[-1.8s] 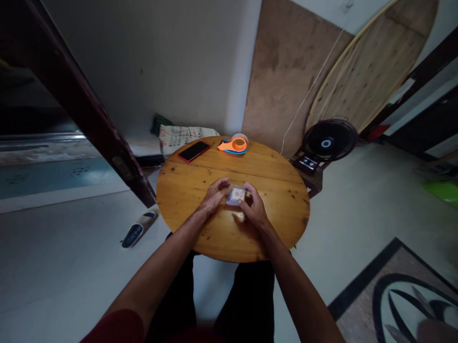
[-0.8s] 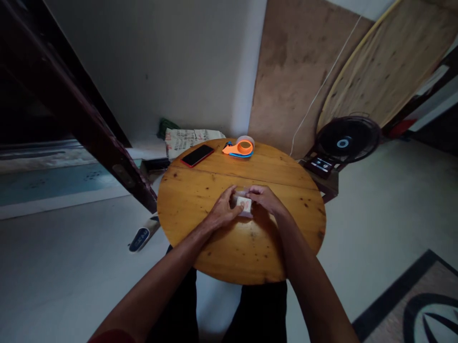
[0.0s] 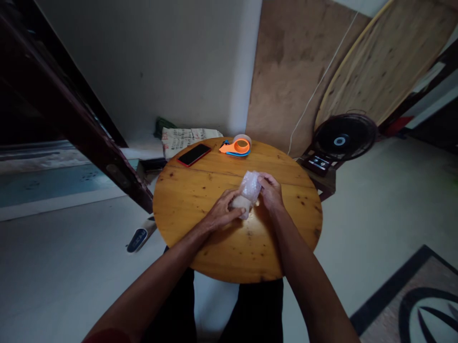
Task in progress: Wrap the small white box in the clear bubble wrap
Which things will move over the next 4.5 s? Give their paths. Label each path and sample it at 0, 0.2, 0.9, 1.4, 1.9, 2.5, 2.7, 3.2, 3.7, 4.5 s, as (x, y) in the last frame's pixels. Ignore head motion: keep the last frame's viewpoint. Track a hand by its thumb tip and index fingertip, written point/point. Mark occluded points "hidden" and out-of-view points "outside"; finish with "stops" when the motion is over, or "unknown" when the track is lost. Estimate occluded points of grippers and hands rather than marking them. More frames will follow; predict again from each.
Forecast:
clear bubble wrap sheet: (247, 194) (247, 196) (240, 198) (244, 197) (240, 194) (239, 195) (238, 195) (240, 196) (237, 201) (237, 209)
left hand: (243, 210)/(244, 192) (243, 207)/(244, 195) (237, 202)/(235, 189) (238, 204)/(237, 193) (218, 190)/(219, 193) (213, 190)/(213, 185) (210, 189)/(211, 184) (234, 213)/(252, 191) (234, 246)/(233, 250) (239, 222)/(225, 190)
right hand: (259, 178)/(258, 176) (257, 180)/(256, 175) (255, 182)/(255, 182) (256, 187)/(253, 188) (260, 189)/(259, 186) (261, 190)/(257, 192) (259, 190)/(255, 192) (258, 189)/(254, 185) stops

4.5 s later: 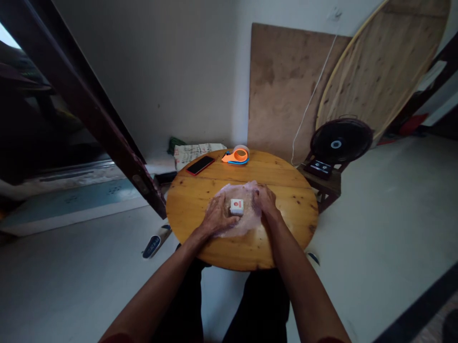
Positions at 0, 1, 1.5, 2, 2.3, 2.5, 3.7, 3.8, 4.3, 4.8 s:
small white box: (237, 207) (237, 207) (256, 194) (277, 201) stops
left hand: (238, 219)/(226, 192) (240, 220)/(228, 194) (239, 223)/(232, 198) (241, 221)/(234, 199) (238, 220)/(232, 200) (241, 222)/(233, 200) (238, 217)/(234, 196) (238, 218)/(233, 196) (230, 213)/(225, 196) unknown

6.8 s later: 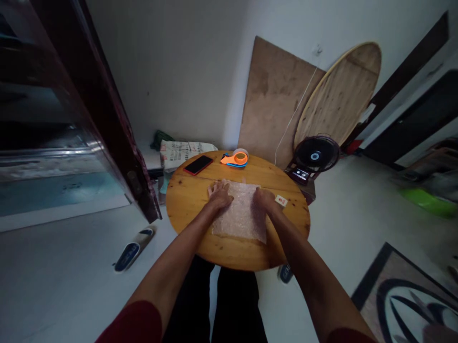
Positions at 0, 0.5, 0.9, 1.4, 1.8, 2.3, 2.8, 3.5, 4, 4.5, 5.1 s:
small white box: (281, 202) (281, 202) (278, 202) (283, 208) (264, 231) (259, 204) (250, 205) (243, 207) stops
left hand: (231, 198)/(229, 186) (251, 230)/(249, 213) (252, 230)/(250, 214) (249, 233)/(248, 210) (247, 237)/(251, 213) (248, 231)/(244, 204) (240, 227)/(230, 203) (238, 226)/(231, 203) (238, 227)/(231, 203) (230, 238)/(234, 226) (231, 234)/(232, 237)
right hand: (258, 196)/(258, 194) (261, 196)/(259, 193) (273, 206)/(277, 191) (285, 210)/(283, 204) (269, 235)/(256, 223) (261, 204)/(254, 196) (252, 206)/(248, 197) (245, 213)/(243, 200) stops

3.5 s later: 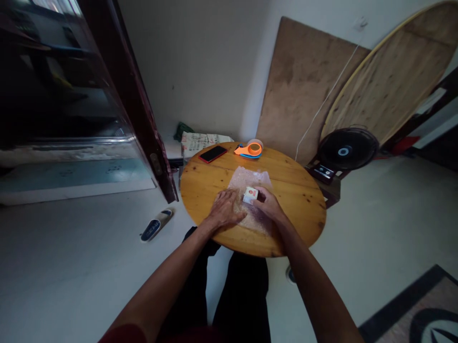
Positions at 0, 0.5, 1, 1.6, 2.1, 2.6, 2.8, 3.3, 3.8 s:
clear bubble wrap sheet: (250, 199) (250, 199) (250, 200) (250, 200) (251, 198) (256, 190) stops
left hand: (244, 213)/(239, 190) (243, 214)/(239, 190) (234, 222)/(239, 212) (235, 218)/(236, 221) (236, 211)/(240, 212) (244, 187)/(247, 186) (245, 185)/(247, 184) (250, 191)/(251, 182) (250, 192)/(251, 187)
right hand: (251, 201)/(251, 189) (253, 203)/(252, 189) (253, 203)/(253, 188) (254, 203)/(253, 189) (255, 203)/(253, 188) (264, 194)/(261, 186) (261, 194)/(260, 189) stops

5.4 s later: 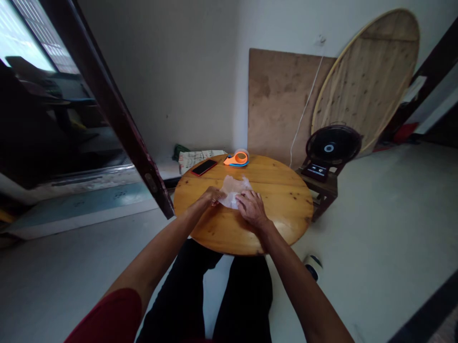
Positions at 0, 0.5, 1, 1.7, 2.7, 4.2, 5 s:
clear bubble wrap sheet: (234, 191) (241, 192) (241, 191) (244, 195) (238, 191) (235, 189) (239, 192)
left hand: (227, 196)/(222, 198) (235, 196)/(235, 198) (239, 200)/(240, 201) (239, 200)/(239, 203) (239, 200)/(241, 199) stops
right hand: (238, 202)/(236, 198) (239, 202)/(237, 197) (244, 203)/(242, 191) unknown

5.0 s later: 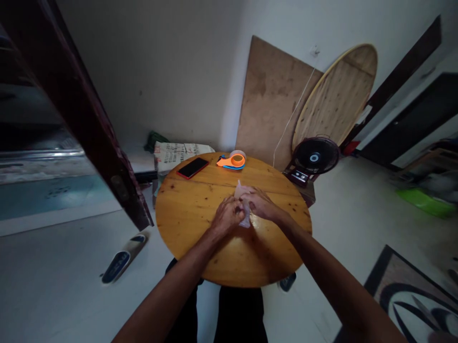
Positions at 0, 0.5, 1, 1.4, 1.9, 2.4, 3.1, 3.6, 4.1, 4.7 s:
clear bubble wrap sheet: (243, 205) (245, 205) (244, 204) (244, 205) (245, 205) (244, 201) (246, 202) (244, 213) (243, 216) (243, 218)
left hand: (242, 211)/(243, 211) (241, 212)/(243, 213) (241, 213)/(246, 207) (240, 213)/(246, 207) (241, 212)/(248, 210) (247, 216)/(250, 212) (246, 215)/(247, 208) (246, 214)/(238, 196) (241, 222)/(246, 212) (238, 221)/(245, 214)
right hand: (249, 203)/(241, 201) (257, 195)/(252, 195) unknown

